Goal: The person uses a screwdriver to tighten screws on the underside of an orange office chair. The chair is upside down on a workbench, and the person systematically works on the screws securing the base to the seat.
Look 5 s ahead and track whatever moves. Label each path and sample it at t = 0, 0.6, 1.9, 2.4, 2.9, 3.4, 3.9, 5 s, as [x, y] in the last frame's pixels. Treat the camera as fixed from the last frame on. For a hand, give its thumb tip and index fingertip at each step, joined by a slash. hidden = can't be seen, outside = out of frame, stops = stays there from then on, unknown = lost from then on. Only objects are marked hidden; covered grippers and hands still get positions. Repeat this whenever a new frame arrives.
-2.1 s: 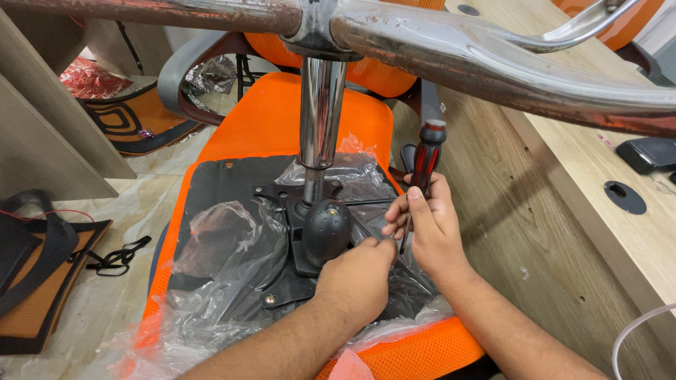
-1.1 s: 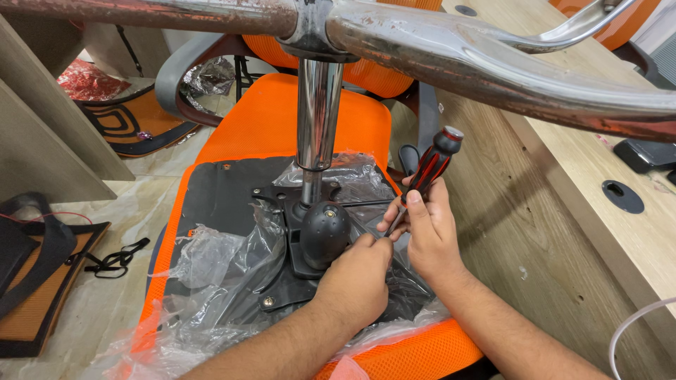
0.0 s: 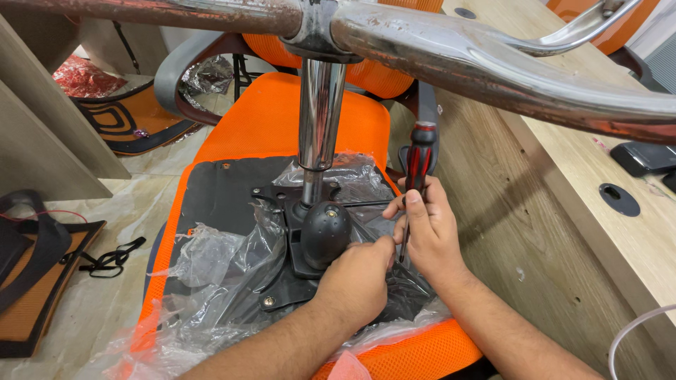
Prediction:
red and black screwdriver: [415, 182] [413, 185] [421, 186] [412, 193] [408, 198] [407, 197] [401, 198] [402, 193]
left hand: [375, 274]/[385, 265] [377, 275]/[391, 262] [366, 288]/[367, 269] [372, 283]/[368, 270] [364, 286]/[367, 271] [367, 284]/[367, 271] [378, 282]/[365, 272] [377, 282]/[366, 272]
right hand: [413, 192]/[404, 184] [426, 206]/[402, 196] [426, 206]/[408, 186] [412, 216]/[400, 196] [403, 223]/[396, 201] [401, 223]/[394, 201] [384, 211]/[381, 194] [395, 206]/[384, 189]

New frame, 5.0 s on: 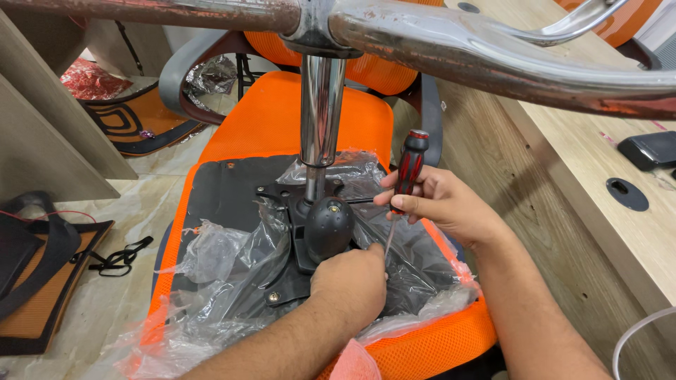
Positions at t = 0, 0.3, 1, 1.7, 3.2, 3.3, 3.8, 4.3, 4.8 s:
red and black screwdriver: [405, 188] [399, 185] [401, 191] [410, 189] [414, 190] [416, 191] [377, 203] [395, 199] [370, 209]
left hand: [380, 277]/[370, 268] [379, 277]/[371, 268] [384, 276]/[370, 267] [376, 277]/[370, 264] [377, 278]/[372, 261] [379, 277]/[372, 262] [385, 284]/[371, 280] stops
right hand: [398, 201]/[387, 185] [378, 198]/[389, 186] [378, 206]/[387, 184] [380, 193]/[399, 193] [387, 199]/[399, 194] [386, 198]/[400, 200] [382, 226]/[383, 204] [385, 215]/[389, 201] [368, 232]/[370, 208]

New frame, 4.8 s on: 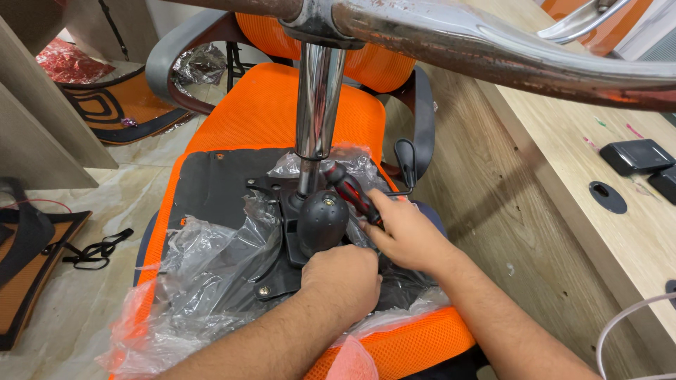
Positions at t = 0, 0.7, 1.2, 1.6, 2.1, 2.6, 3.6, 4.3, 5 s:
red and black screwdriver: [364, 206] [363, 219] [373, 211] [390, 185] [380, 207] [376, 214] [383, 200] [441, 182] [391, 193]
right hand: [361, 228]/[364, 205] [365, 239]/[369, 222] [376, 229]/[385, 218] [383, 201]/[396, 200] [373, 222]/[389, 217] [378, 234]/[389, 226] [377, 211]/[392, 215] [424, 182]/[417, 183] [381, 201]/[387, 190]

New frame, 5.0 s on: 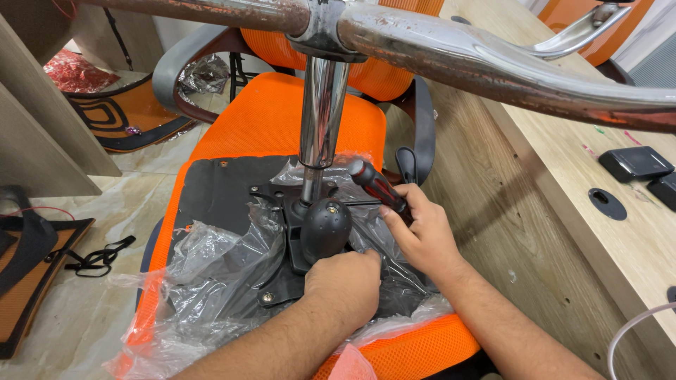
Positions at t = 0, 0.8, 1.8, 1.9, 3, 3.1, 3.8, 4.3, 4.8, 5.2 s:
red and black screwdriver: [393, 201] [393, 205] [387, 207] [391, 203] [417, 184] [432, 178] [414, 166] [425, 180] [405, 190] [403, 193]
left hand: [371, 284]/[364, 275] [366, 286]/[362, 274] [366, 285]/[363, 265] [363, 286]/[363, 264] [360, 285]/[366, 266] [358, 289]/[366, 266] [359, 287]/[364, 266] [367, 282]/[366, 272] [360, 281]/[363, 268] [360, 281]/[364, 269]
right hand: [383, 209]/[389, 198] [399, 217]/[403, 207] [392, 220]/[396, 205] [392, 215]/[399, 199] [409, 194]/[416, 190] [420, 185]/[422, 181] [413, 170]/[399, 172] [420, 186]/[408, 177] [402, 201]/[389, 192] [395, 206]/[388, 198]

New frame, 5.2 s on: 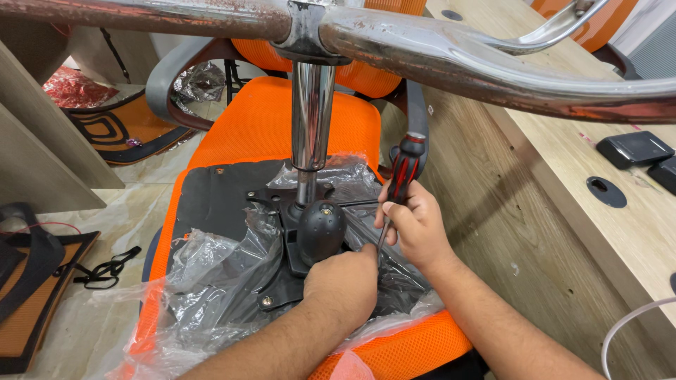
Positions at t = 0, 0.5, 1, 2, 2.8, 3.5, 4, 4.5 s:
red and black screwdriver: [398, 191] [403, 195] [396, 196] [409, 204] [416, 197] [424, 200] [415, 197] [407, 206]
left hand: [359, 281]/[363, 268] [364, 281]/[361, 267] [360, 282]/[363, 266] [377, 281]/[364, 265] [367, 283]/[365, 266] [360, 287]/[366, 263] [376, 284]/[367, 265] [375, 284]/[367, 264]
right hand: [390, 205]/[384, 197] [394, 209]/[387, 201] [378, 212]/[382, 181] [379, 212]/[399, 209] [396, 204]/[396, 203] [407, 203]/[402, 198] [392, 202]/[395, 202] [391, 219]/[396, 205]

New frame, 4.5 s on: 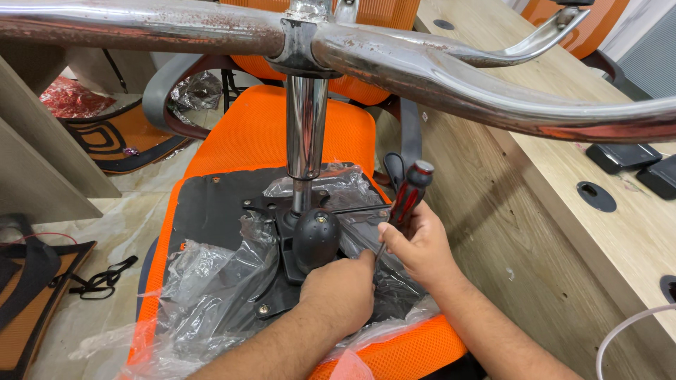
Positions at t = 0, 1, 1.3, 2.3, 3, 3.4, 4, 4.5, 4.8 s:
red and black screwdriver: [400, 213] [413, 211] [405, 211] [405, 203] [412, 211] [412, 206] [412, 208] [404, 210] [411, 204]
right hand: [384, 226]/[389, 213] [387, 216]/[396, 213] [392, 220]/[385, 214] [391, 212]/[390, 204] [398, 216]/[390, 210] [403, 203]/[397, 208] [392, 210]/[395, 209] [383, 219]/[391, 205] [402, 208]/[396, 205]

